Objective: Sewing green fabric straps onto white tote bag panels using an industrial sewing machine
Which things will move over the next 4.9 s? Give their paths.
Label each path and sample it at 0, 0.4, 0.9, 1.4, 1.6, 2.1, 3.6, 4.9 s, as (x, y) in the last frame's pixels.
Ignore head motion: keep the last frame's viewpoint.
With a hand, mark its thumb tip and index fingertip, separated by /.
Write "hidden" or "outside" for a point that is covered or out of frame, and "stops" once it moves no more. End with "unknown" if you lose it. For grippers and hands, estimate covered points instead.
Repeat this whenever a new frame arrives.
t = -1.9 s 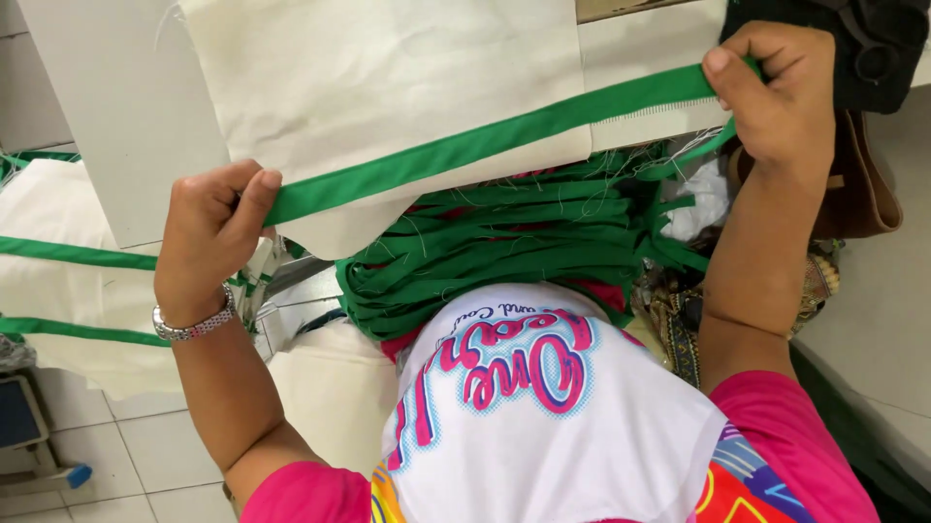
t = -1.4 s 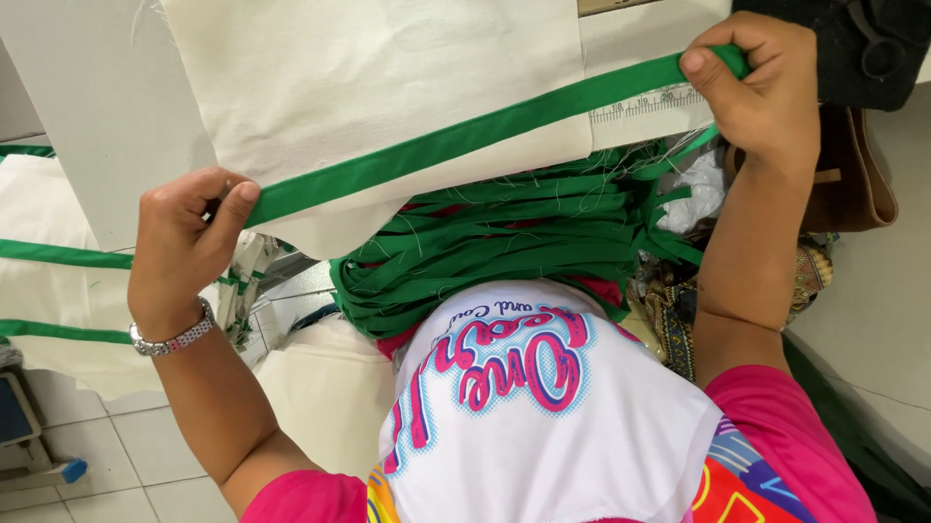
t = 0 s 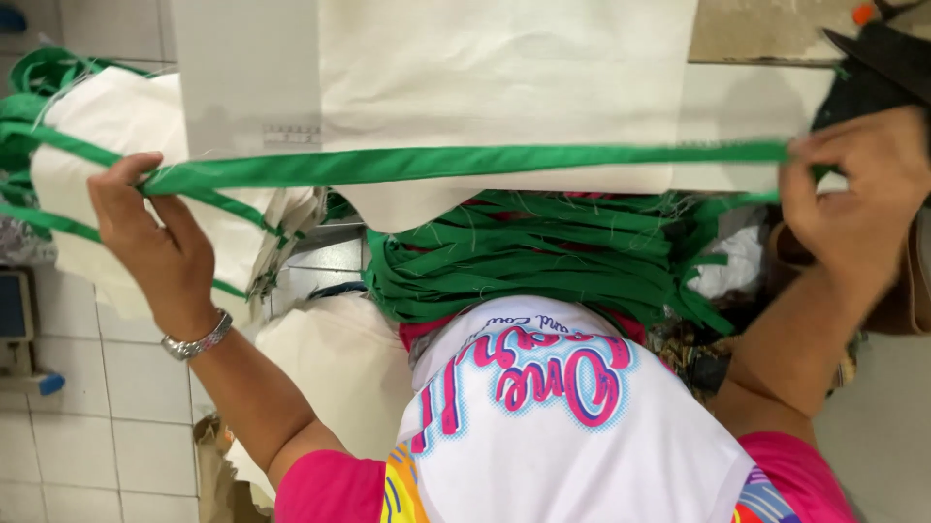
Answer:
green fabric strap: (473, 160) (466, 225) (535, 257) (554, 166) (585, 127) (574, 141) (590, 179) (576, 109)
left hand: (142, 190)/(158, 160) (423, 235)/(433, 208) (274, 213)/(154, 173) (548, 122)/(544, 115) (566, 25)/(554, 31) (110, 63)/outside (559, 149)/(573, 123) outside
right hand: (787, 140)/(803, 158) (515, 314)/(487, 188) (537, 261)/(519, 227) (532, 177)/(526, 156) (562, 132)/(570, 99) (577, 120)/(558, 114) (606, 158)/(576, 161) (599, 76)/(577, 46)

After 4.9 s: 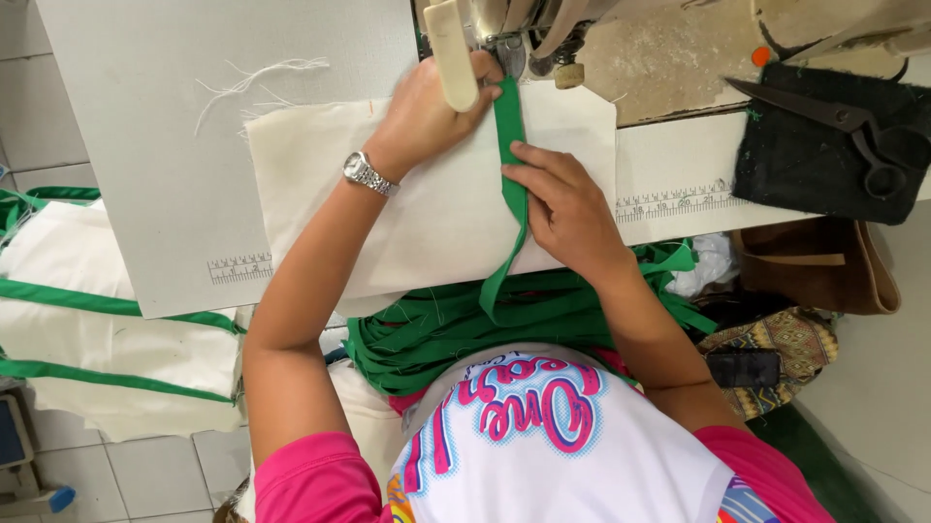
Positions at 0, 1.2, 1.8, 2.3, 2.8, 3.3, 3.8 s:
green fabric strap: (516, 218) (517, 228) (513, 265) (513, 264) (506, 264) (502, 254) (508, 249)
left hand: (496, 86)/(491, 85) (504, 145)/(506, 126) (507, 134)/(500, 102) (505, 128)/(493, 99) (496, 128)/(496, 95) (491, 131)/(488, 107) (497, 127)/(491, 97)
right hand: (532, 186)/(504, 167) (536, 181)/(505, 168) (532, 151)/(509, 122) (527, 149)/(503, 115) (532, 147)/(501, 119) (771, 103)/(771, 81) (881, 62)/(861, 71)

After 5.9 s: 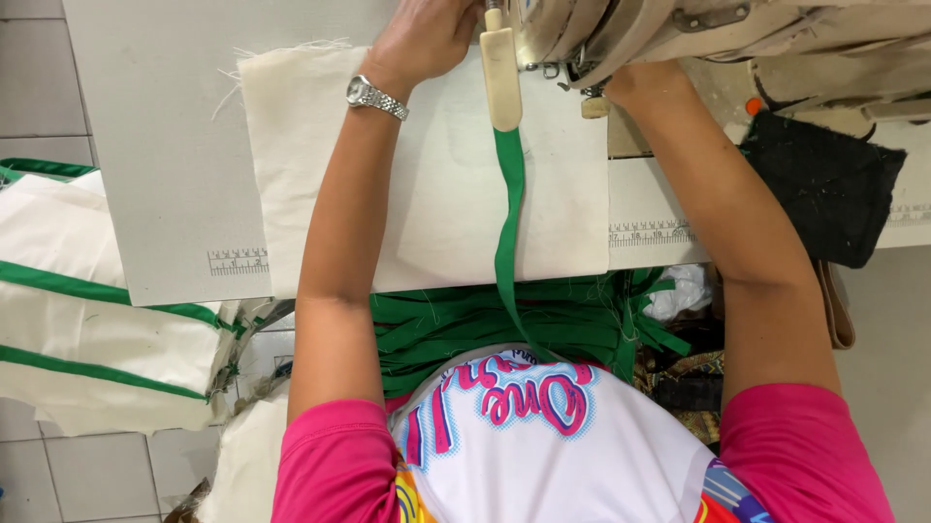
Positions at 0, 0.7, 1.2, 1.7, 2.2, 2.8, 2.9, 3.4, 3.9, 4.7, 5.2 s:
green fabric strap: (506, 254) (507, 253) (500, 257) (500, 257) (540, 288) (506, 296) (504, 299) (498, 264) (497, 239) (492, 180) (495, 165)
white tote bag panel: (433, 167) (432, 176) (427, 180) (427, 180) (426, 197) (425, 194) (424, 189) (416, 164) (415, 162) (413, 123) (422, 79)
black scissors: hidden hidden (754, 167) (827, 159) stops
left hand: (467, 9)/(470, 16) (483, 17)/(476, 25) outside (119, 144)/(28, 150) (425, 227)/(425, 204) (429, 232)/(427, 207) (429, 231)/(428, 207) (464, 208)/(451, 186) (494, 212)/(483, 166) (486, 115)/(482, 56) (484, 70)/(465, 46)
right hand: (602, 69)/(617, 97) (621, 83)/(619, 104) (680, 112)/(683, 110) (673, 192)/(675, 157) (523, 265)/(514, 252) (507, 289)/(492, 285) (506, 291)/(491, 285) (510, 292)/(491, 284) (508, 283)/(493, 274) (504, 200)/(487, 186) (505, 172)/(487, 145)

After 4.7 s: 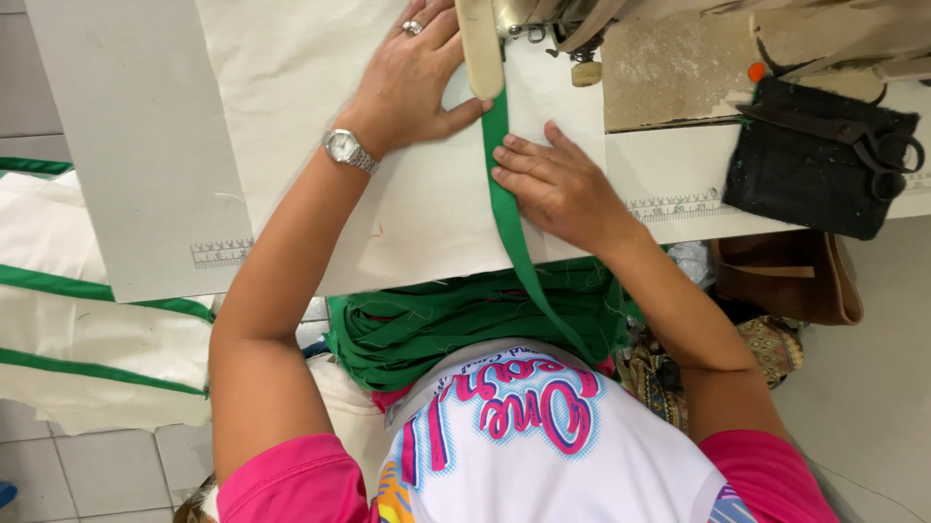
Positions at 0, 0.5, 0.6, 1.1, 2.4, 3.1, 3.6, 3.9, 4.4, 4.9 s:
green fabric strap: (499, 167) (502, 151) (500, 158) (510, 181) (509, 200) (506, 193) (503, 190) (505, 185) (503, 199) (502, 182)
white tote bag panel: (415, 109) (422, 61) (417, 60) (415, 79) (419, 99) (419, 99) (419, 99) (419, 99) (419, 99) (411, 82)
small orange marking chalk: hidden hidden hidden hidden hidden (507, 162) (505, 183) (588, 140) (748, 56) (748, 56)
left hand: (492, 98)/(486, 34) (489, 49)/(467, 24) (487, 32)/(454, 32) (477, 163)/(479, 146) (514, 254)/(523, 218) (511, 249)/(528, 226) (510, 249)/(524, 226) (503, 252)/(526, 227) (500, 192)/(499, 183) (505, 195)/(495, 149)
right hand: (513, 188)/(495, 174) (513, 158)/(494, 130) (515, 166)/(495, 133) (523, 207)/(509, 194) unknown

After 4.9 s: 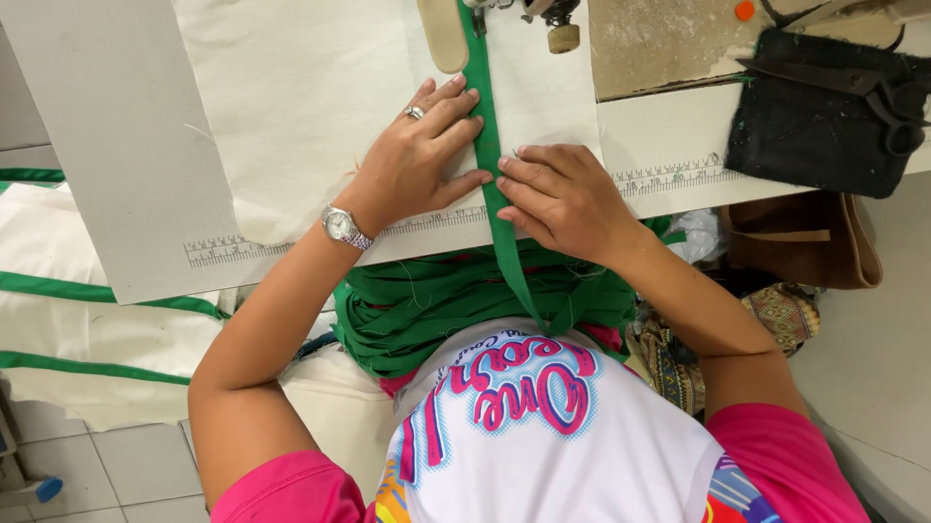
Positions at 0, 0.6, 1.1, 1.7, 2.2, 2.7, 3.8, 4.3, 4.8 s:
green fabric strap: (490, 160) (488, 123) (483, 91) (485, 79) (505, 16) (508, 22) outside outside outside
white tote bag panel: (390, 61) (384, 41) (361, 21) (344, 10) (389, 153) (376, 138) (378, 113) stops
left hand: (493, 173)/(480, 126) (489, 121)/(478, 68) (480, 63)/(465, 27) (461, 40)/(452, 35) (475, 85)/(473, 44) (462, 88)/(475, 43) (459, 66)/(462, 26) (461, 68)/(462, 22) (455, 63)/(452, 7)
right hand: (499, 209)/(499, 180) (492, 172)/(499, 132) (488, 118)/(489, 76) (498, 189)/(488, 150) unknown

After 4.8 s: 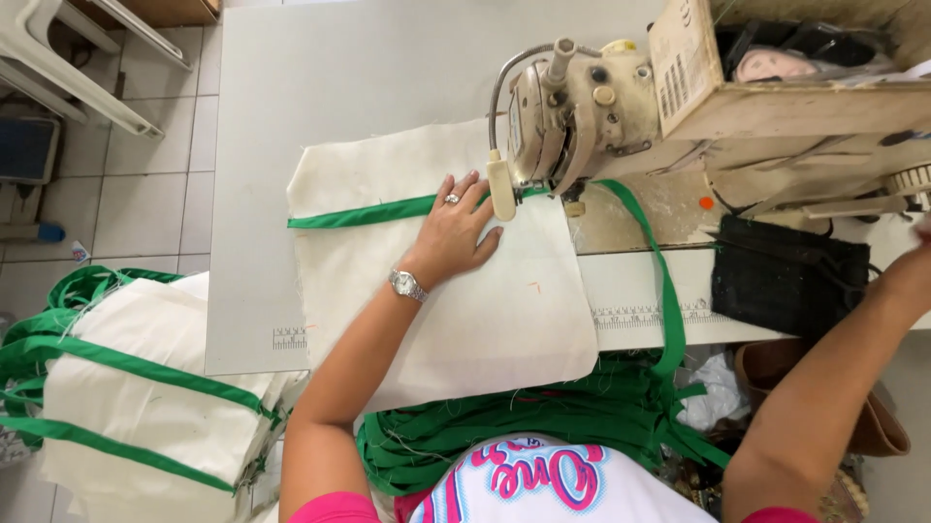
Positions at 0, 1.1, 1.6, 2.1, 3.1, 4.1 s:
green fabric strap: (531, 192) (521, 195) (530, 193) (506, 210) (518, 247) (516, 247)
white tote bag panel: (441, 261) (450, 267) (449, 263) (522, 283) (566, 276) (565, 264)
left hand: (501, 231)/(503, 198) (505, 234)/(507, 199) (444, 203)/(444, 185) (446, 271)/(452, 261) (522, 318)/(518, 264) (526, 322)/(519, 276)
right hand: (926, 226)/(923, 221) (606, 179)/(616, 172) (584, 190)/(601, 208) (606, 175)/(610, 183) (523, 349)/(527, 321) (534, 353)/(534, 337)

